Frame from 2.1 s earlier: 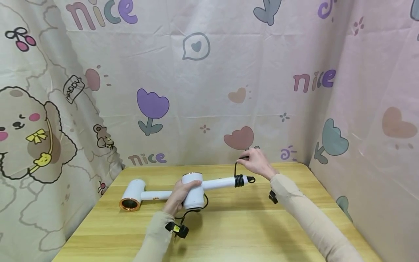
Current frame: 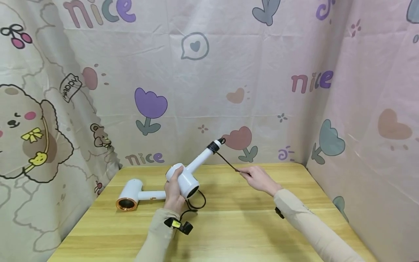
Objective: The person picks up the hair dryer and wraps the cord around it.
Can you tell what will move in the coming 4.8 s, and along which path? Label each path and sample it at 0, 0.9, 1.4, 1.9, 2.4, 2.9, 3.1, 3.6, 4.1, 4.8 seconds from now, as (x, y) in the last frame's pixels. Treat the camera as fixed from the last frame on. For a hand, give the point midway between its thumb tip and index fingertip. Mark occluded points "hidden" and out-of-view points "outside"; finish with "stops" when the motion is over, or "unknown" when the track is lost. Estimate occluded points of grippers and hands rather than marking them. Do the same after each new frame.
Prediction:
white hair dryer with black cord: (191, 170) (203, 176) (209, 186) (208, 191) (207, 189) (204, 191) (205, 191) (204, 185) (197, 176) (196, 173)
left hand: (175, 170) (190, 175) (196, 184) (196, 184) (195, 183) (191, 185) (192, 185) (190, 179) (183, 173) (180, 170)
right hand: (235, 174) (246, 174) (251, 160) (244, 158) (240, 157) (238, 161) (237, 160) (235, 161) (232, 169) (225, 183)

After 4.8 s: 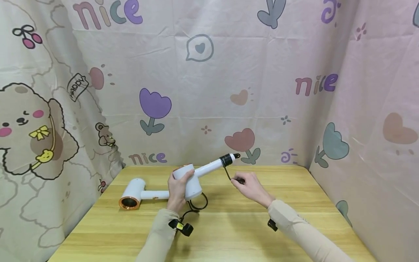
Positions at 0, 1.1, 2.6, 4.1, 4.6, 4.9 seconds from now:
white hair dryer with black cord: (198, 173) (205, 190) (227, 195) (240, 197) stops
left hand: (183, 170) (193, 183) (211, 185) (225, 191) (224, 191) (218, 190)
right hand: (228, 184) (232, 190) (242, 193) (256, 197) (254, 198) (251, 189)

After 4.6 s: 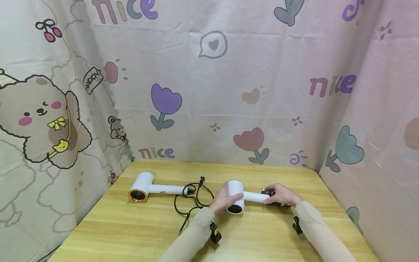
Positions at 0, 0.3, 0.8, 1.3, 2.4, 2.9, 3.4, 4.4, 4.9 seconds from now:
white hair dryer with orange trim and black cord: (153, 188) (153, 188) (153, 188) (153, 188) (153, 189) (153, 189) (154, 191) (172, 183) (186, 180)
left hand: (231, 190) (225, 188) (210, 185) (182, 187) (138, 180) (136, 184) (138, 189) (158, 176) (173, 172)
right hand: (261, 198) (259, 190) (250, 186) (247, 187) (245, 188) (245, 189) (246, 188) (233, 183) (221, 179)

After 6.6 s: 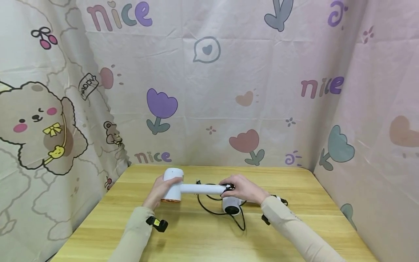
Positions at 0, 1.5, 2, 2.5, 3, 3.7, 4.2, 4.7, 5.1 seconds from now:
white hair dryer with orange trim and black cord: (185, 188) (188, 184) (185, 180) (189, 177) (191, 178) (191, 185) (188, 187) (187, 181) (186, 180)
right hand: (215, 195) (220, 184) (219, 173) (225, 166) (223, 170) (225, 180) (225, 181) (218, 175) (219, 175)

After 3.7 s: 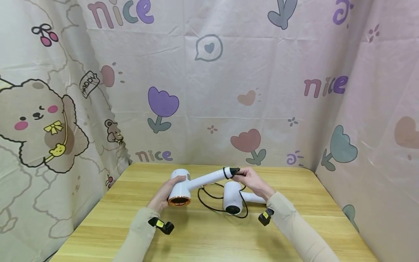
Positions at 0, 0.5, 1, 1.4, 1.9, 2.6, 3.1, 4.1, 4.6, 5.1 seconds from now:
white hair dryer with orange trim and black cord: (192, 184) (189, 186) (188, 180) (187, 180) (187, 181) (182, 176) (184, 173) (195, 188) (191, 183) (184, 176)
left hand: (179, 180) (176, 176) (172, 172) (171, 171) (172, 173) (166, 170) (171, 168) (183, 179) (178, 174) (169, 167)
right hand: (226, 180) (226, 180) (220, 174) (221, 175) (220, 173) (219, 168) (222, 175) (235, 165) (226, 159) (222, 162)

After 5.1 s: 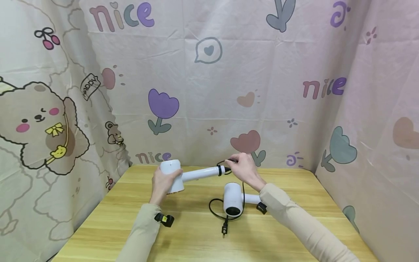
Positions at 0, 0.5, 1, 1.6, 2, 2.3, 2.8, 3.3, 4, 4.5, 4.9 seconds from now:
white hair dryer with orange trim and black cord: (185, 177) (180, 167) (183, 169) (186, 167) (187, 169) (190, 173) (195, 178) (196, 180) (188, 175) (184, 172) (181, 172)
left hand: (169, 168) (163, 160) (167, 164) (169, 165) (172, 166) (176, 169) (181, 172) (183, 172) (172, 168) (168, 166) (165, 166)
right hand: (222, 163) (219, 162) (218, 167) (229, 169) (234, 169) (235, 167) (236, 156) (230, 157) (225, 165) (222, 177) (223, 177)

